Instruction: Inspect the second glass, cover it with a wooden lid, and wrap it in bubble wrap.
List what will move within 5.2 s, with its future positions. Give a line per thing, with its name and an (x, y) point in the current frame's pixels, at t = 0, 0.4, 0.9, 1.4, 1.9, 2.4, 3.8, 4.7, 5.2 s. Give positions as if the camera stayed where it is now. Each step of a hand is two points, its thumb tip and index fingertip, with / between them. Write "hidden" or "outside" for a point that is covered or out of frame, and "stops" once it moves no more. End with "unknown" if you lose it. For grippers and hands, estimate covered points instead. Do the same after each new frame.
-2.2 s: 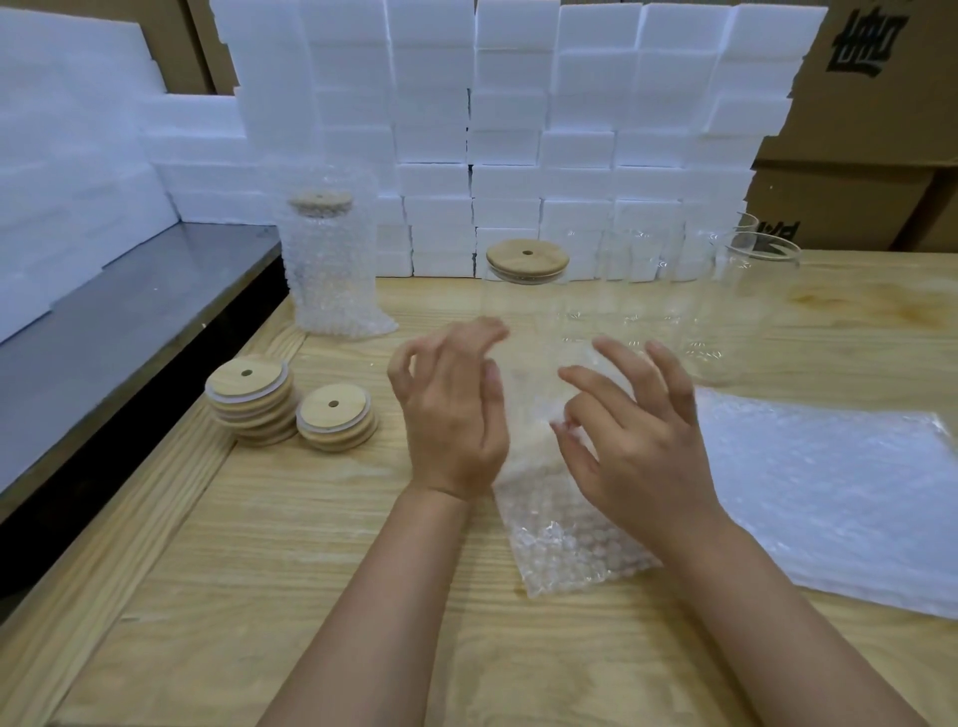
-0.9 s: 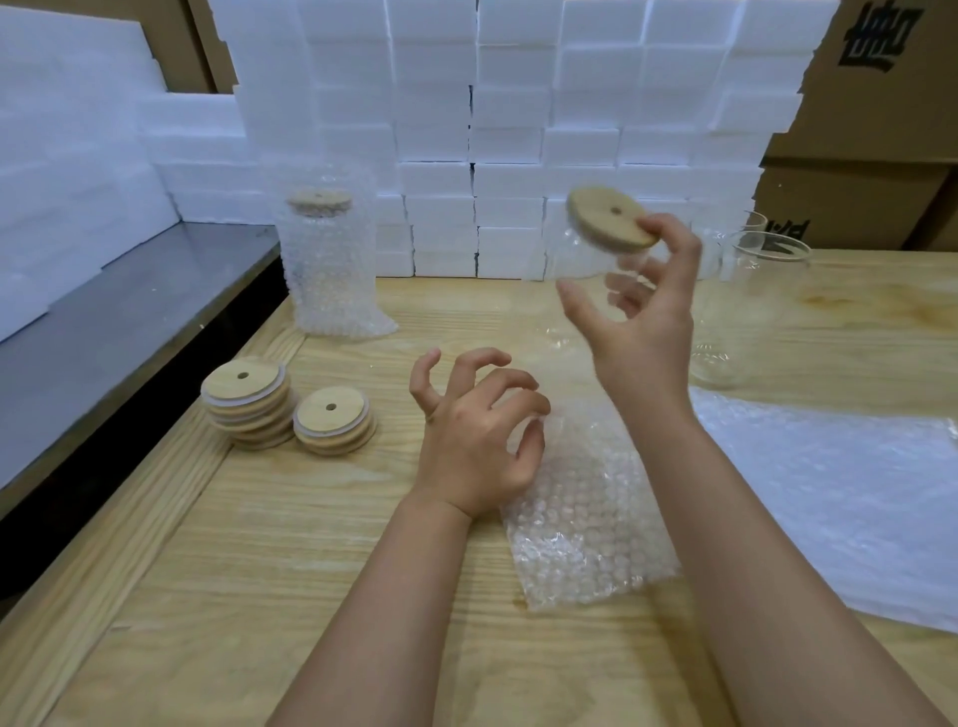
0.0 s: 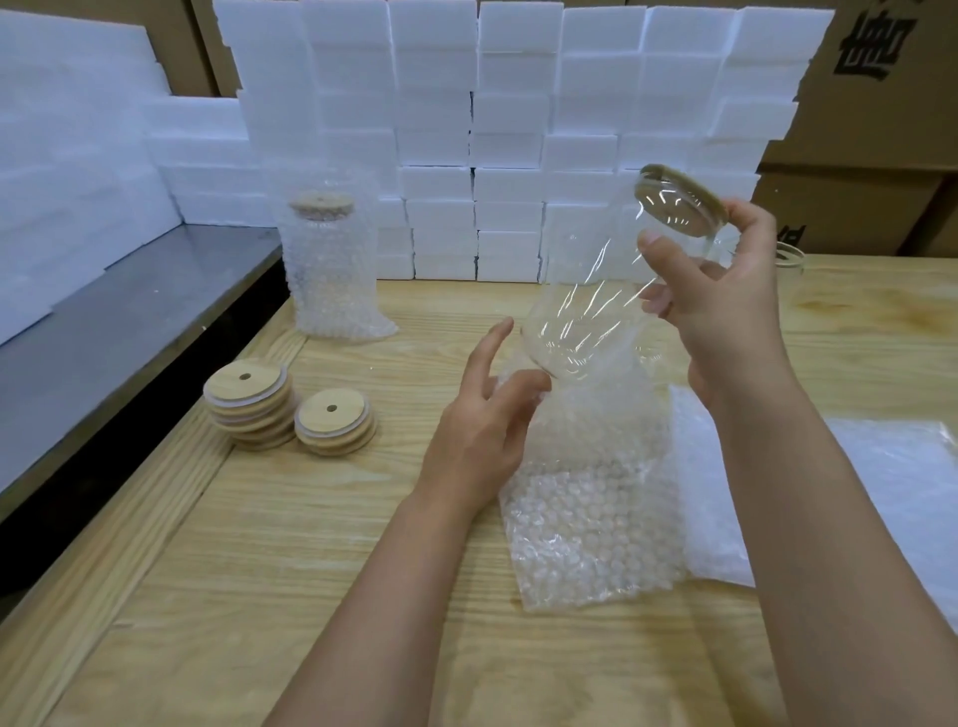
clear glass with wooden lid: (621, 274) (620, 293) (572, 338) (574, 309) (537, 337) (541, 335) (524, 327) (502, 342) (479, 351)
bubble wrap bag: (591, 483) (591, 502) (578, 458) (558, 392) (534, 374) (537, 362) (524, 324) (501, 339) (471, 335)
left hand: (535, 388)/(549, 381) (527, 373)/(523, 357) (528, 356)/(510, 301) (557, 438)/(527, 358) (540, 375)/(502, 322) (554, 396)/(531, 347) (543, 376)/(520, 337) (502, 364)/(465, 321) (503, 373)/(462, 330)
right hand: (639, 230)/(704, 201) (615, 239)/(685, 202) (543, 288)/(592, 228) (556, 263)/(613, 202) (512, 305)/(556, 230) (514, 303)/(561, 231) (526, 333)/(534, 294) (537, 306)/(538, 310) (529, 344)/(543, 310)

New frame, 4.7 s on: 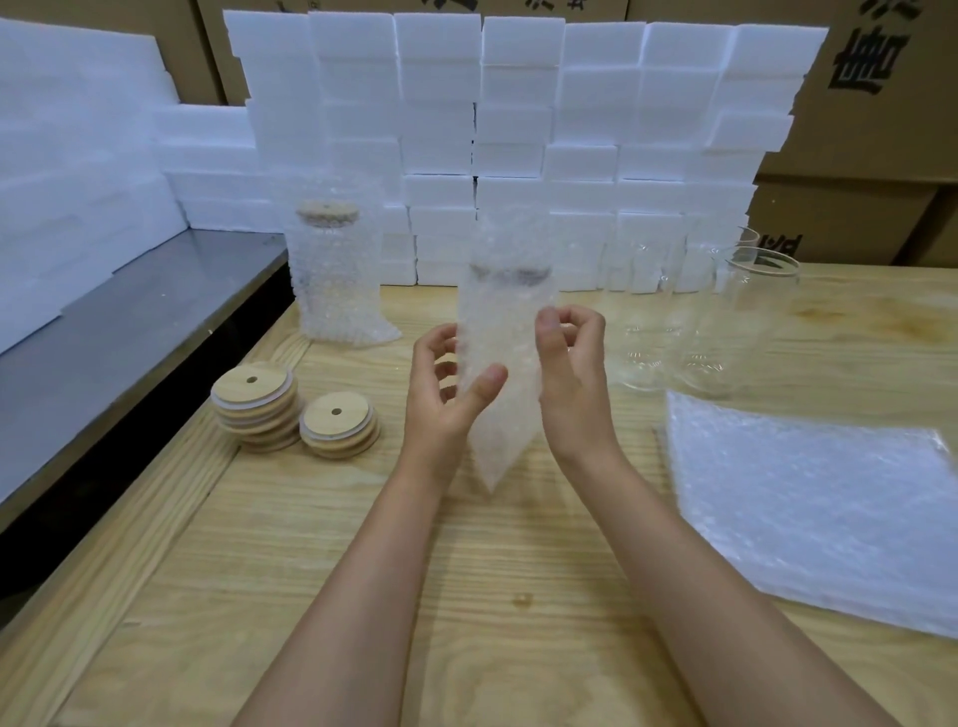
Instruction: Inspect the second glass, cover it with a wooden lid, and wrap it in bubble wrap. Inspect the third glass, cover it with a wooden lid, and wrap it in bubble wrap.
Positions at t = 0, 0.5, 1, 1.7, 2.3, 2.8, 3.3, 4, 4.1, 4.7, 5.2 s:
clear glass with wooden lid: (506, 348) (482, 356) (497, 351) (423, 270) (415, 273) stops
bubble wrap bag: (504, 345) (474, 341) (482, 336) (423, 264) (414, 264) stops
clear glass without lid: hidden hidden (584, 314) (584, 314) (584, 314) (597, 310) (572, 318) (520, 371) (518, 372) (532, 389) (538, 401)
left hand: (505, 369)/(468, 327) (506, 378)/(465, 336) (488, 395)/(456, 340) (434, 378)/(439, 391) (443, 378)/(443, 394) (446, 382)/(451, 395) (486, 401)/(473, 362) (549, 416)/(506, 334) (542, 419)/(502, 337) (530, 424)/(518, 344) (541, 427)/(522, 351)
right hand: (540, 313)/(540, 316) (532, 350)/(545, 317) (456, 419)/(512, 344) (393, 312)/(459, 277) (417, 348)/(480, 287) (575, 300)/(620, 238) (546, 341)/(567, 319) (494, 406)/(515, 402) (499, 406)/(519, 390) (483, 399)/(560, 356) (556, 356)/(571, 372)

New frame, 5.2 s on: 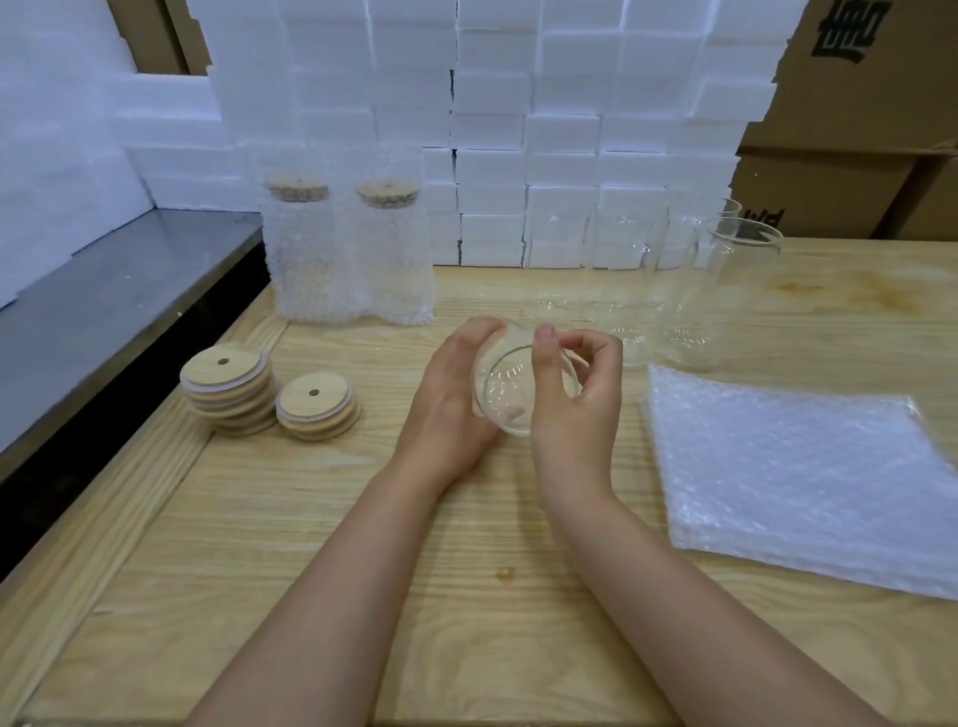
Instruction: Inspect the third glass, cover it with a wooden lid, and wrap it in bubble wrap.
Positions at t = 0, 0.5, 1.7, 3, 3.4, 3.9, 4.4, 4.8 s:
clear glass without lid: (521, 378) (500, 361) (512, 371) (491, 312) (494, 326) (491, 332) (494, 337) (486, 331)
left hand: (524, 403)/(502, 325) (512, 391)/(473, 311) (523, 400)/(487, 315) (460, 309)/(450, 269) (486, 313)/(454, 304) (491, 321)/(477, 325) (485, 321)/(441, 309) (483, 315)/(444, 309)
right hand: (536, 329)/(552, 345) (446, 390)/(513, 309) (470, 348)/(545, 326) (465, 395)/(543, 285) (527, 324)/(510, 322) (550, 330)/(539, 308) (463, 384)/(523, 314) (522, 334)/(522, 305)

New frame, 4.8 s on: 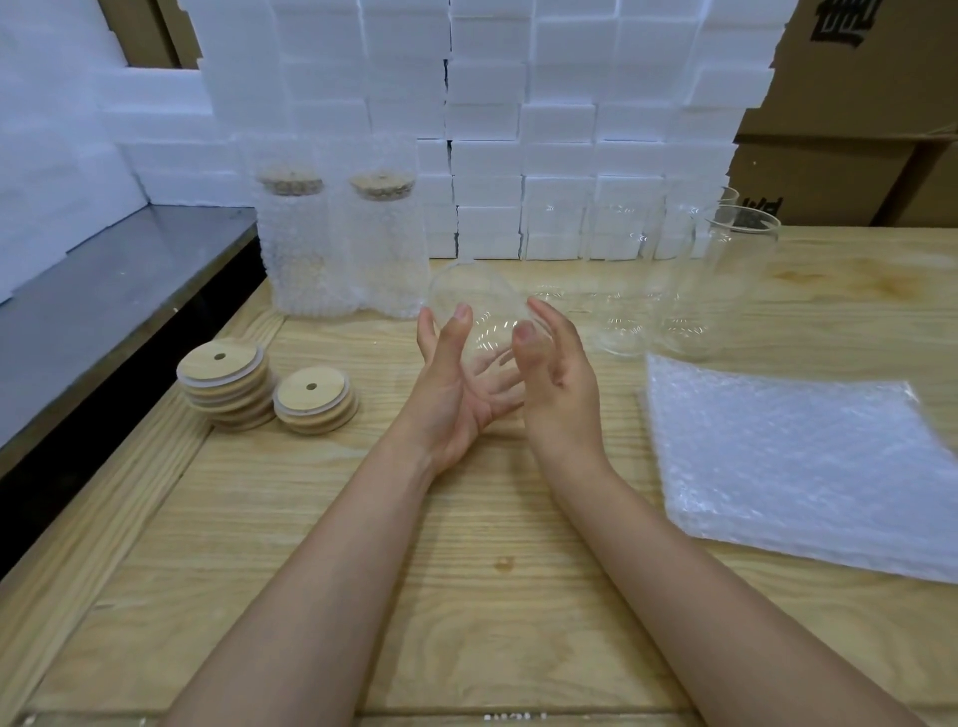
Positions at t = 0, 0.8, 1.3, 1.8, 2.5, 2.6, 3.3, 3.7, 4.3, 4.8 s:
clear glass without lid: (482, 322) (472, 324) (501, 330) (501, 334) (483, 325) (482, 324) (495, 311) (495, 311) (478, 306) (492, 310)
left hand: (479, 306)/(440, 301) (427, 292)/(485, 307) (454, 298)/(519, 313) (463, 301)/(538, 319) (420, 287)/(509, 291) (419, 290)/(501, 294) (464, 287)/(490, 281) (488, 319)/(497, 300) (474, 313)/(473, 294) (462, 306)/(494, 294)
right hand: (518, 324)/(518, 296) (477, 388)/(501, 287) (456, 353)/(526, 290) (556, 311)/(536, 300) (464, 343)/(513, 269) (474, 337)/(517, 270) (452, 362)/(531, 333) (552, 361)/(522, 349) (432, 382)/(517, 339) (531, 360)/(520, 350)

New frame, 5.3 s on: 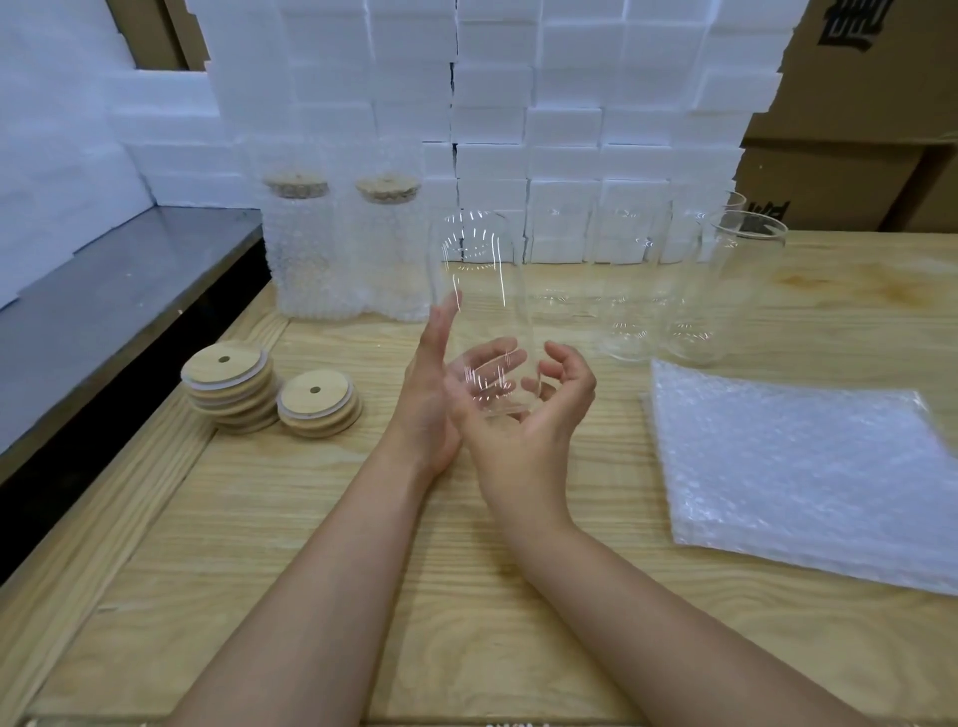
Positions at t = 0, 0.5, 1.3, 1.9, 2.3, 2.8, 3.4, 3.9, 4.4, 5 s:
clear glass without lid: (481, 312) (501, 309) (490, 311) (504, 318) (495, 321) (509, 313) (497, 321) (501, 314) (498, 319) (524, 323)
left hand: (453, 298)/(474, 292) (431, 305)/(466, 287) (480, 311)/(468, 280) (475, 314)/(476, 286) (481, 321)/(470, 284) (454, 319)/(460, 285) (481, 323)/(481, 296) (468, 317)/(462, 284) (511, 349)/(473, 291) (538, 402)/(488, 310)
right hand: (434, 384)/(533, 342) (508, 368)/(538, 350) (438, 384)/(527, 344) (549, 375)/(522, 360) (533, 354)/(538, 354) (507, 358)/(547, 342) (531, 352)/(528, 359) (501, 351)/(538, 323) (537, 338)/(526, 314) (481, 373)/(533, 315)

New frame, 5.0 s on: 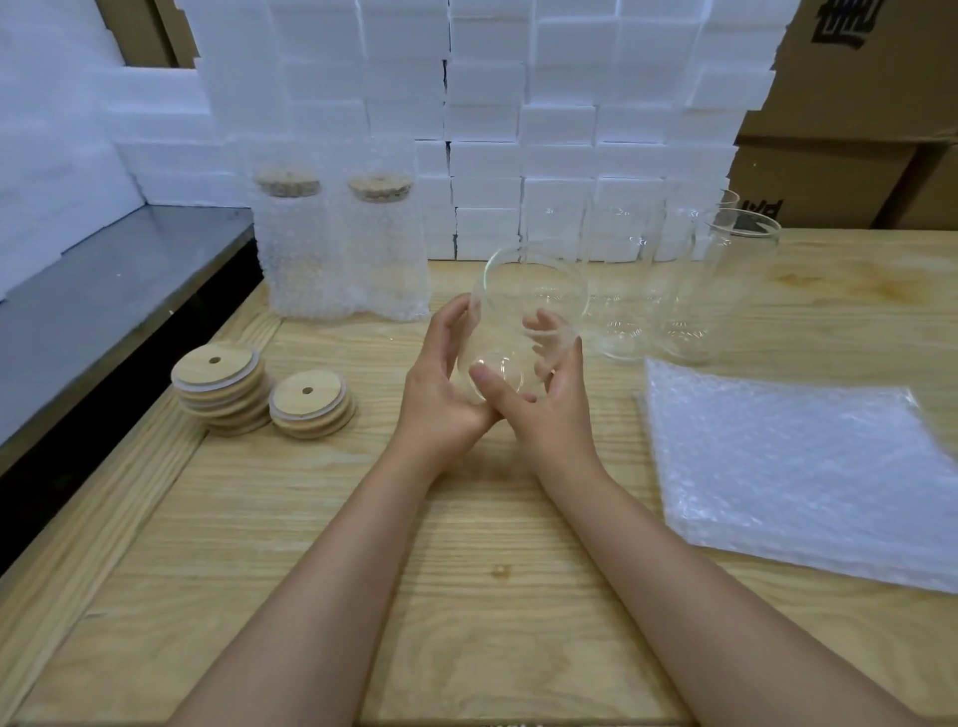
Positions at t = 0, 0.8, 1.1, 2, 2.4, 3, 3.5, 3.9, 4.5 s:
clear glass without lid: (518, 322) (523, 333) (509, 327) (487, 343) (516, 338) (511, 351) (499, 337) (495, 351) (512, 318)
left hand: (533, 401)/(482, 309) (513, 393)/(480, 299) (521, 393)/(477, 307) (535, 395)/(465, 308) (517, 390)/(470, 292) (486, 385)/(469, 297) (533, 399)/(472, 299) (508, 384)/(463, 306) (545, 392)/(463, 278)
right hand: (474, 373)/(526, 314) (462, 374)/(538, 307) (453, 380)/(541, 287) (445, 399)/(517, 293) (462, 390)/(534, 303) (452, 405)/(527, 310) (453, 393)/(528, 288) (455, 400)/(516, 299) (474, 368)/(544, 292)

